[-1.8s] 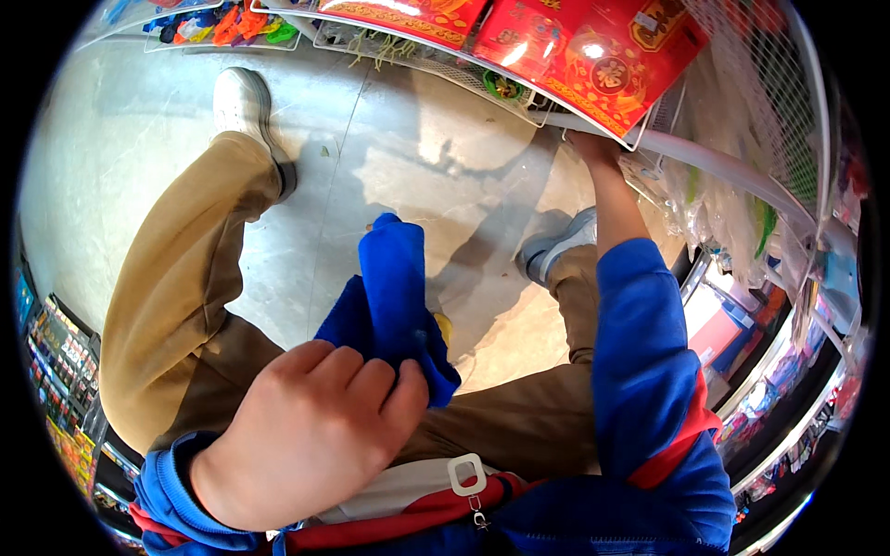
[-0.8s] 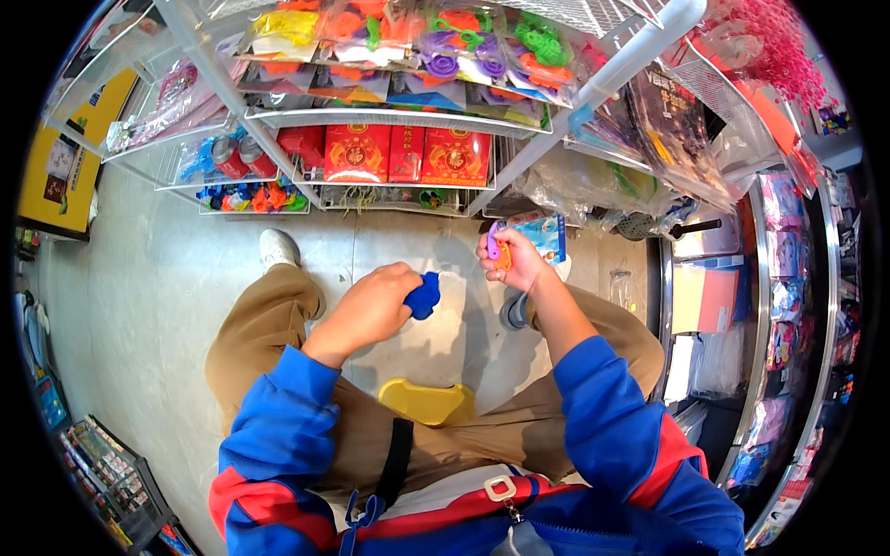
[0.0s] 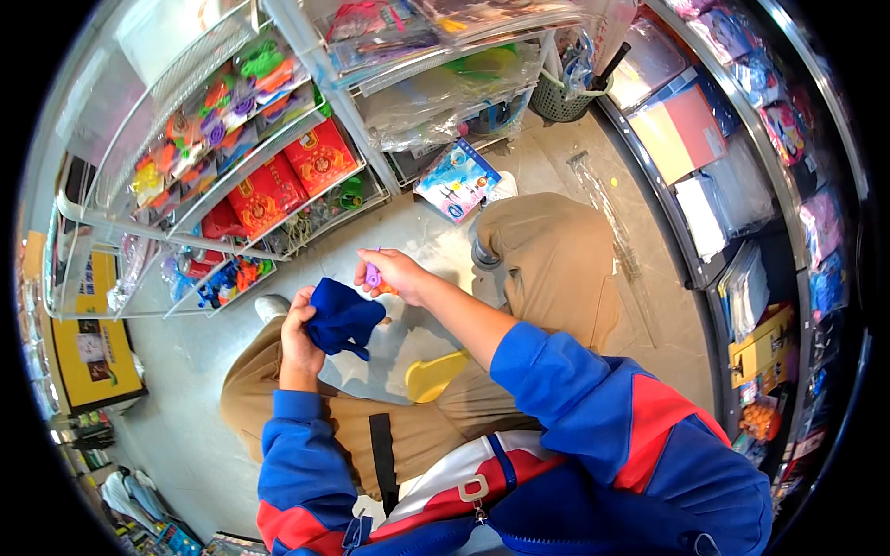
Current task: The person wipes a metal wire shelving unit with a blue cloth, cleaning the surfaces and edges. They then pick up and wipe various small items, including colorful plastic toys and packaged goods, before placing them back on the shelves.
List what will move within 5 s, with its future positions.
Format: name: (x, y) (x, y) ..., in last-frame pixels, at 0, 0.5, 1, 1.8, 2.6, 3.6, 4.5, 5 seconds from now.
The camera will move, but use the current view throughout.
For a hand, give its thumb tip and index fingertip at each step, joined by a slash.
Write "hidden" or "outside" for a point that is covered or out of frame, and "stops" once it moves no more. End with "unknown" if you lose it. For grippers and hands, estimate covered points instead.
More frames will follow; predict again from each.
blue cloth glove: (342, 318) (395, 333) (373, 318) (370, 310) (347, 294) (352, 290) (340, 299) (345, 298)
purple and orange toy knife: (373, 275) (366, 268) (363, 285) (359, 286) (367, 280) stops
blue and pink tissue pack: (458, 181) (458, 181) (458, 181) (458, 181) (444, 163) (447, 166) (443, 162) hidden
left hand: (313, 308)/(317, 289) (355, 286)/(370, 279) (357, 287)/(370, 291) (349, 291)/(364, 295) (361, 286)/(372, 292) stops
right hand: (361, 250)/(360, 273) (358, 231)/(333, 254) (350, 257)/(337, 277) (458, 211)/(458, 226) (476, 161)/(466, 175) (473, 172)/(466, 176) (463, 142)/(464, 150) (395, 232)/(398, 235)

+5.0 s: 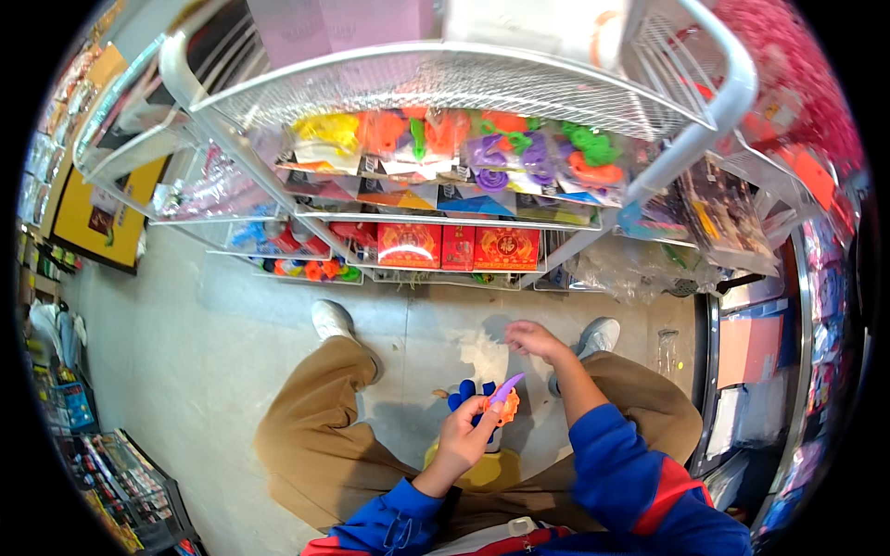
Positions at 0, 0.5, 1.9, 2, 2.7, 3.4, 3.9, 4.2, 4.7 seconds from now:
blue cloth glove: (469, 399) (483, 432) (449, 414) (447, 415) (463, 407) (454, 400) (461, 400) (464, 405) (459, 398)
purple and orange toy knife: (505, 399) (495, 391) (495, 430) (495, 432) (505, 425) (497, 414) stops
left hand: (498, 407)/(501, 407) (491, 404)/(495, 411) (493, 441)/(492, 437) (492, 443)/(491, 439) (502, 433)/(500, 431) (493, 422)/(493, 421) (497, 426)/(496, 425) (499, 429)/(499, 430) (496, 423)/(496, 423)
right hand: (509, 330)/(505, 331) (500, 358)/(500, 358) (544, 299)/(547, 292) (545, 297)/(548, 290) (541, 262)/(537, 248) (545, 212)/(535, 209) (562, 266)/(563, 263) (529, 319)/(535, 298) (535, 308)/(543, 298)

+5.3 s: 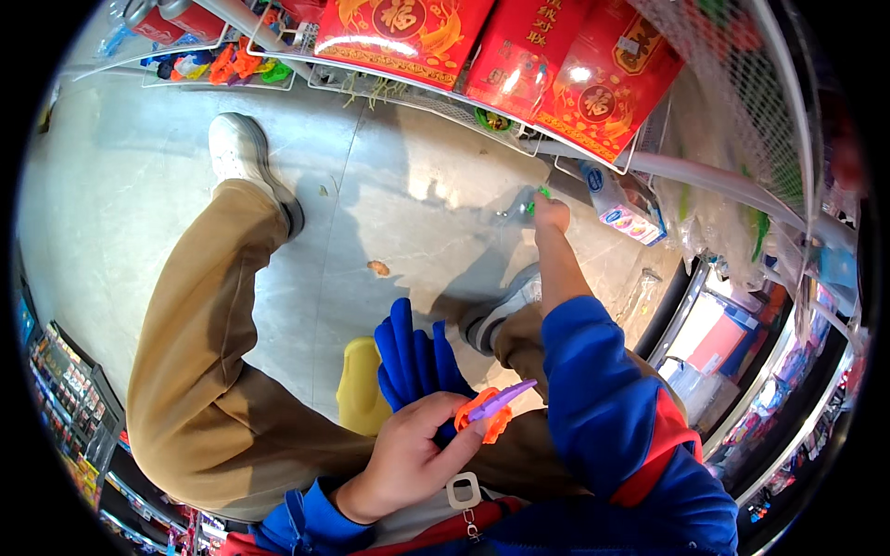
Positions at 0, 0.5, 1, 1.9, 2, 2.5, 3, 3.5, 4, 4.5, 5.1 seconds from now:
blue cloth glove: (419, 360) (426, 414) (390, 523) (385, 463) (372, 446) (418, 420) (416, 456) (399, 485) (435, 474) (429, 452) (439, 488)
purple and orange toy knife: (489, 410) (491, 411) (420, 505) (357, 326) (252, 228) (368, 242) (333, 309) (432, 386) (471, 374) (431, 339) (423, 410)
green plastic keychain clip: (538, 199) (521, 208) (636, 399) (530, 231) (457, 283) (415, 332) (432, 329) (449, 332) (466, 334) (469, 370) (433, 378)
left hand: (481, 427)/(477, 418) (483, 430)/(480, 420) (419, 523)/(417, 490) (295, 394)/(382, 308) (211, 321)/(341, 253) (341, 306)/(432, 262) (306, 344)/(394, 334) (400, 426)/(440, 370) (440, 407)/(468, 378) (408, 346)/(443, 345) (406, 465)/(474, 378)
right hand: (534, 193)/(534, 207) (520, 227)/(526, 223) (633, 412)/(617, 399) (518, 317)/(483, 292) (463, 348)/(451, 310) (441, 368)/(463, 340) (497, 324)/(469, 285) (450, 329)/(403, 280) (426, 386)/(425, 325) (444, 396)/(484, 353) (510, 379)/(495, 364)

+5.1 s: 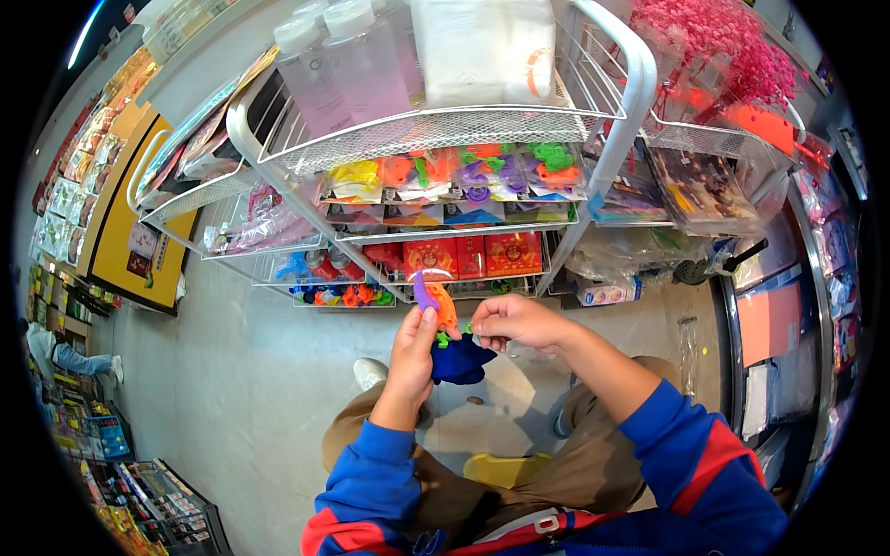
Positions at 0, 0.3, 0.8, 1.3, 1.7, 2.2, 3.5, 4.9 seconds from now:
blue cloth glove: (459, 360) (450, 360) (458, 363) (461, 380) (460, 373) (460, 375) (450, 382) (449, 388)
purple and orange toy knife: (435, 304) (431, 302) (456, 310) (476, 323) (474, 328) (474, 337) (478, 303) (496, 170)
green plastic keychain clip: (455, 334) (465, 304) (458, 322) (450, 340) (447, 345) hidden hidden (463, 328)
left hand: (432, 308)/(448, 308) (425, 306)/(441, 306) (451, 319)/(463, 317) (467, 330)/(476, 334) (466, 330)/(473, 340) (466, 333)/(474, 341) (474, 312)/(481, 329) (481, 325)/(477, 335)
right hand: (475, 327)/(476, 332) (488, 298)/(489, 301) (478, 312)/(468, 311) (491, 288)/(480, 280) (482, 309)/(479, 312) (482, 323)/(475, 331) (505, 296)/(496, 305) (504, 191)/(503, 205)

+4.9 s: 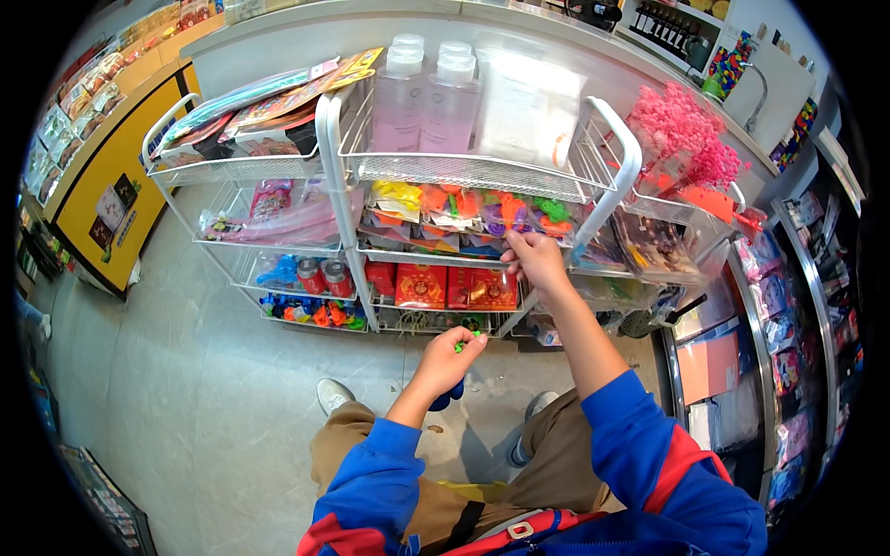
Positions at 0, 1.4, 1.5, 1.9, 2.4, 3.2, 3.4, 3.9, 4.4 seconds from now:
green plastic keychain clip: (464, 342) (467, 346) (465, 347) (464, 348) (476, 341) (511, 241) (500, 235) (496, 235) (461, 226)
left hand: (483, 339)/(474, 351) (485, 346)/(476, 354) (485, 347)/(476, 355) (483, 348)/(475, 355) (467, 336)/(477, 336) (465, 330)/(472, 326) (470, 334)/(475, 330) (476, 337)/(478, 335) (490, 335)/(490, 335)
right hand: (511, 233)/(505, 245) (508, 240)/(515, 231) (509, 241)/(516, 235) (510, 234)/(515, 235) (500, 284)/(490, 285) (523, 258)/(518, 263) (512, 252)/(508, 254) (505, 256)/(502, 259) (468, 227)/(466, 235)

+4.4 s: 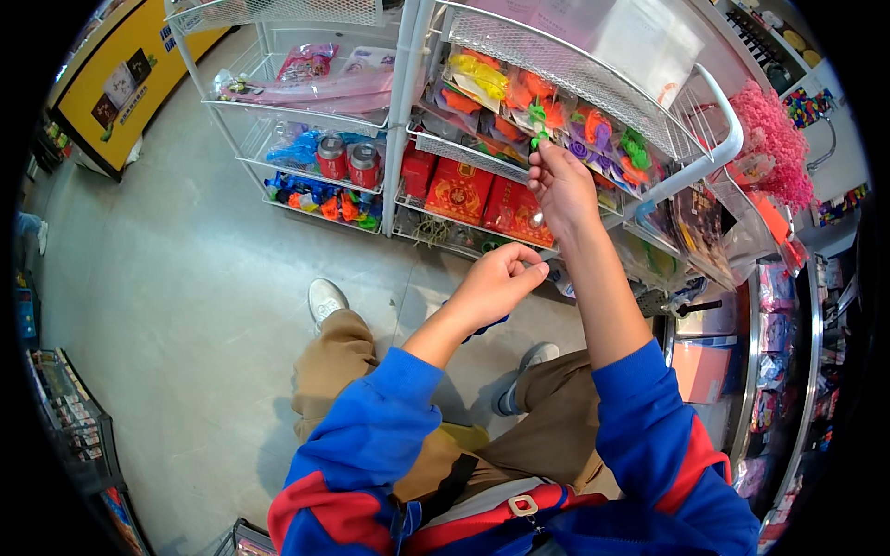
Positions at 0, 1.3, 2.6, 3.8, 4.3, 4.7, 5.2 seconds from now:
blue cloth glove: (487, 325) (490, 327) (492, 319) (460, 364) (494, 342) (508, 346) (504, 343)
left hand: (544, 271)/(541, 271) (542, 279)/(539, 278) (463, 330)/(462, 310) (404, 336)/(390, 320) (494, 366)/(477, 337) (511, 363)/(499, 359) (487, 329)/(461, 301)
right hand: (548, 143)/(542, 150) (536, 140)/(526, 128) (528, 312)/(515, 320) (462, 364)/(451, 366) (483, 344)/(464, 339) (490, 325)/(476, 328) (499, 327)/(472, 314)

